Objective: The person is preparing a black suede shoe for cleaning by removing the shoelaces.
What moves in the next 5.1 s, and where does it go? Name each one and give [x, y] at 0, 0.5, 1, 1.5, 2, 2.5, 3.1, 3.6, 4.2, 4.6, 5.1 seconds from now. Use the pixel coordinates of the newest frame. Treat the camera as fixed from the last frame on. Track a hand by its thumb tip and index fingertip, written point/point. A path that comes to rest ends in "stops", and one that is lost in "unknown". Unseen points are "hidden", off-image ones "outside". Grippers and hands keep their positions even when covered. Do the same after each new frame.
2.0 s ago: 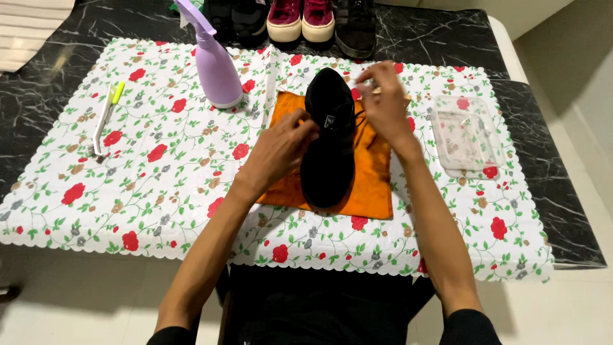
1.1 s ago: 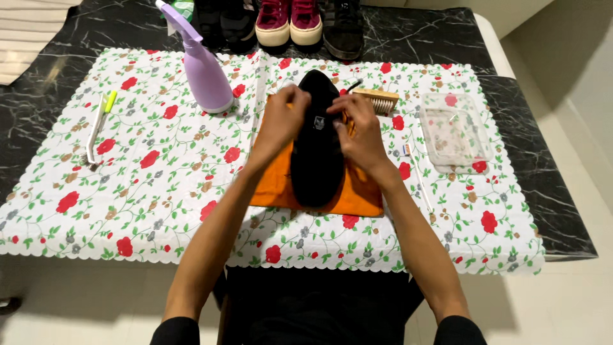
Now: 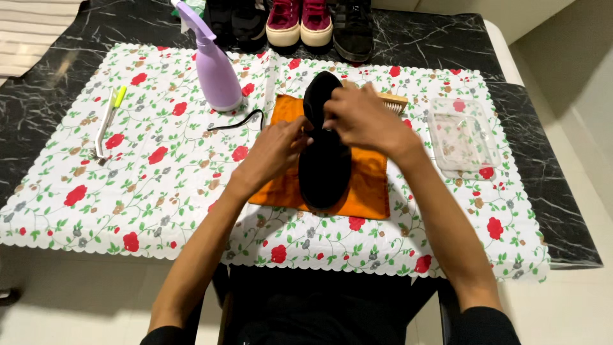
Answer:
black shoelace: [251, 118] [366, 119] [365, 120] [364, 119] [363, 117] [360, 117] [361, 117] [365, 117] [356, 125] [359, 122] [367, 137]
left hand: [309, 144]/[309, 131] [299, 140]/[295, 137] [318, 111]/[316, 110] [288, 126]/[293, 121] [330, 138]/[326, 135] [335, 121]/[328, 121] [325, 135]/[321, 133] [304, 151]/[304, 147] [349, 129]/[352, 112] [352, 127]/[348, 123] [286, 188]/[280, 192]
right hand: [328, 129]/[333, 125] [383, 106]/[394, 106] [376, 93]/[387, 95] [377, 92]/[389, 98] [376, 84]/[390, 91] [371, 88]/[381, 93] [375, 84]/[387, 94] [380, 87]/[393, 93] [347, 106]/[363, 107] [361, 109]/[364, 114] [424, 86]/[428, 77]

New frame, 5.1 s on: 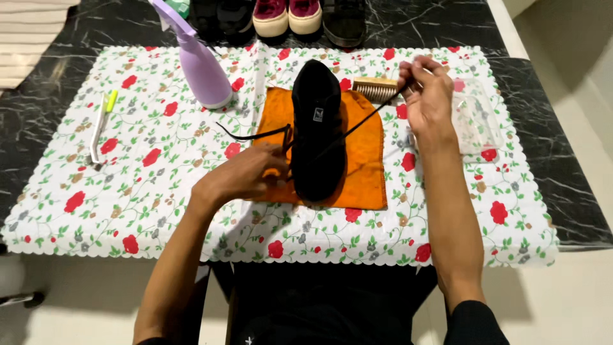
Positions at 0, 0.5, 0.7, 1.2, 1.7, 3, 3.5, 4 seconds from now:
black shoelace: [356, 126] [367, 140] [359, 149] [251, 139] [248, 138] [287, 166] [287, 166] [281, 131]
left hand: [277, 184]/[271, 189] [312, 129]/[307, 126] [324, 129]/[315, 132] [323, 138]/[322, 134] [324, 136]/[322, 132] [306, 121]/[321, 114] [322, 136]/[324, 133] [268, 86]/[293, 57]
right hand: [413, 67]/[417, 58] [380, 76]/[375, 74] [346, 115]/[342, 118] [339, 132]/[338, 134] [333, 133]/[337, 137] [336, 116]/[329, 109] [337, 118]/[330, 112] [338, 118]/[332, 117]

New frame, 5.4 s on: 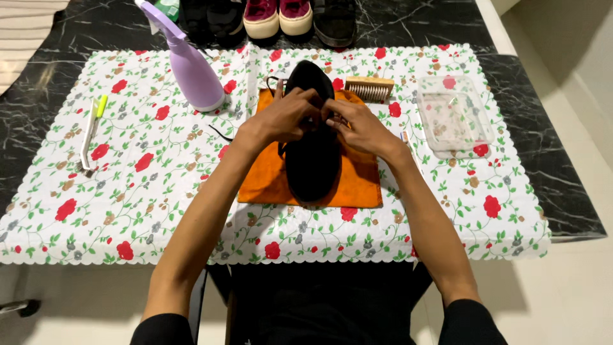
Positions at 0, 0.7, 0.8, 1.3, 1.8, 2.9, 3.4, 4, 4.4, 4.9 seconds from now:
black shoelace: [281, 146] [280, 103] [277, 94] [291, 123] [291, 115] [307, 125] [276, 151] [276, 166] [275, 165] [279, 153]
left hand: [312, 129]/[314, 131] [285, 126]/[281, 119] [287, 152]/[284, 143] [298, 131]/[297, 127] [268, 111]/[274, 104] [300, 95]/[307, 103] [279, 115]/[281, 116] [283, 137]/[282, 140] [283, 135]/[282, 139] [286, 125]/[285, 135]
right hand: [326, 123]/[317, 111] [319, 118]/[321, 117] [316, 118]/[318, 116] [299, 135]/[307, 137] [308, 126]/[307, 138] [312, 108]/[316, 110] [305, 126]/[304, 122] [301, 134]/[300, 131] stops

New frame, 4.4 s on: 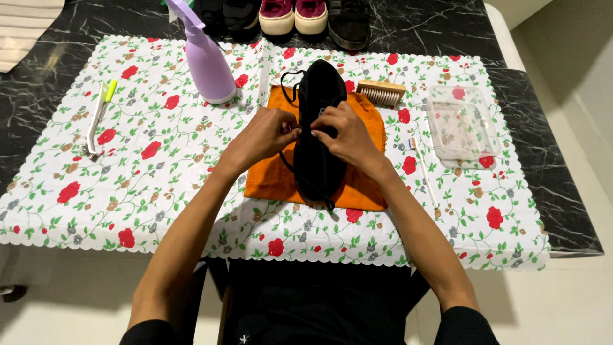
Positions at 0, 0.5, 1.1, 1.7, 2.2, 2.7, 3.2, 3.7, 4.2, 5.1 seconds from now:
black shoelace: [287, 161] [291, 150] [287, 151] [289, 84] [288, 84] [289, 82] [288, 83] [292, 82] [310, 101] [316, 91]
left hand: [297, 132]/[296, 135] [301, 122]/[299, 132] [315, 109]/[307, 91] [300, 119]/[300, 122] [301, 120]/[295, 126] [298, 120]/[306, 119] [314, 115]/[300, 122] [310, 119]/[304, 125] [308, 116]/[304, 127] [307, 69]/[305, 90]
right hand: [314, 133]/[313, 130] [314, 129]/[313, 128] [311, 130]/[319, 128] [362, 81]/[366, 61] [328, 91]/[332, 97] [312, 121]/[313, 116] [315, 107]/[319, 104] [326, 126]/[327, 121] [321, 116]/[323, 113] [328, 94]/[337, 80]

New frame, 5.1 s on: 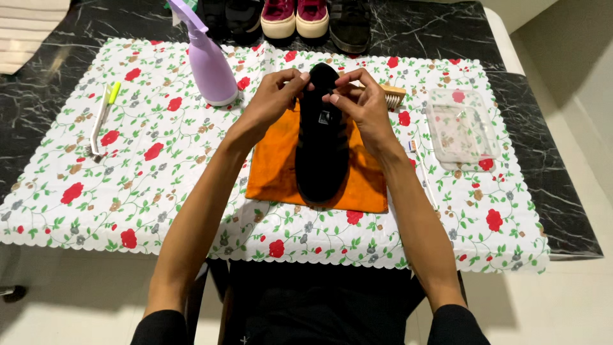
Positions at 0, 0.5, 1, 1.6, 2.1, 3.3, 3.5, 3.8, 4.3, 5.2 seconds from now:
black shoelace: [318, 93] [323, 94] [326, 92] [314, 81] [292, 121] [254, 110] [250, 112] [251, 111] [348, 105] [336, 112]
left hand: [309, 72]/[307, 93] [325, 93]/[331, 87] [332, 102]/[327, 91] [287, 54]/[295, 68] [255, 74]/[257, 76] [308, 127]/[311, 121] [307, 119]/[308, 113] [309, 116]/[309, 109] [328, 117]/[321, 119] [297, 139]/[290, 146]
right hand: [329, 96]/[338, 82] [324, 97]/[328, 80] [321, 95]/[327, 70] [369, 93]/[359, 81] [396, 108]/[388, 97] [334, 125]/[336, 124] [337, 123]/[341, 124] [337, 127]/[339, 121] [353, 104]/[356, 101] [384, 88]/[382, 87]

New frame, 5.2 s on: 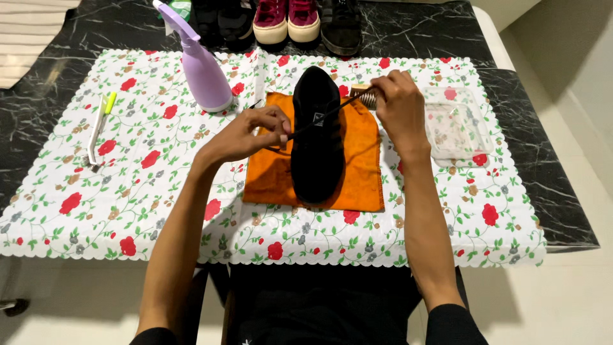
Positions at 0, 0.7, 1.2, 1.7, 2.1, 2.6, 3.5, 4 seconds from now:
black shoelace: [328, 114] [288, 155] [247, 120] [247, 121] [247, 119] [272, 147] stops
left hand: [289, 141]/[283, 149] [314, 118]/[309, 116] [322, 131]/[324, 124] [323, 129]/[322, 127] [319, 128]/[316, 124] [269, 65]/[263, 65] [278, 83]/[294, 69] [317, 115]/[316, 115]
right hand: [374, 89]/[372, 88] [334, 120]/[335, 116] [332, 123]/[336, 117] [330, 125]/[332, 124] [340, 129]/[317, 104] [340, 123]/[329, 111] [342, 123]/[332, 112] [332, 120]/[329, 109]

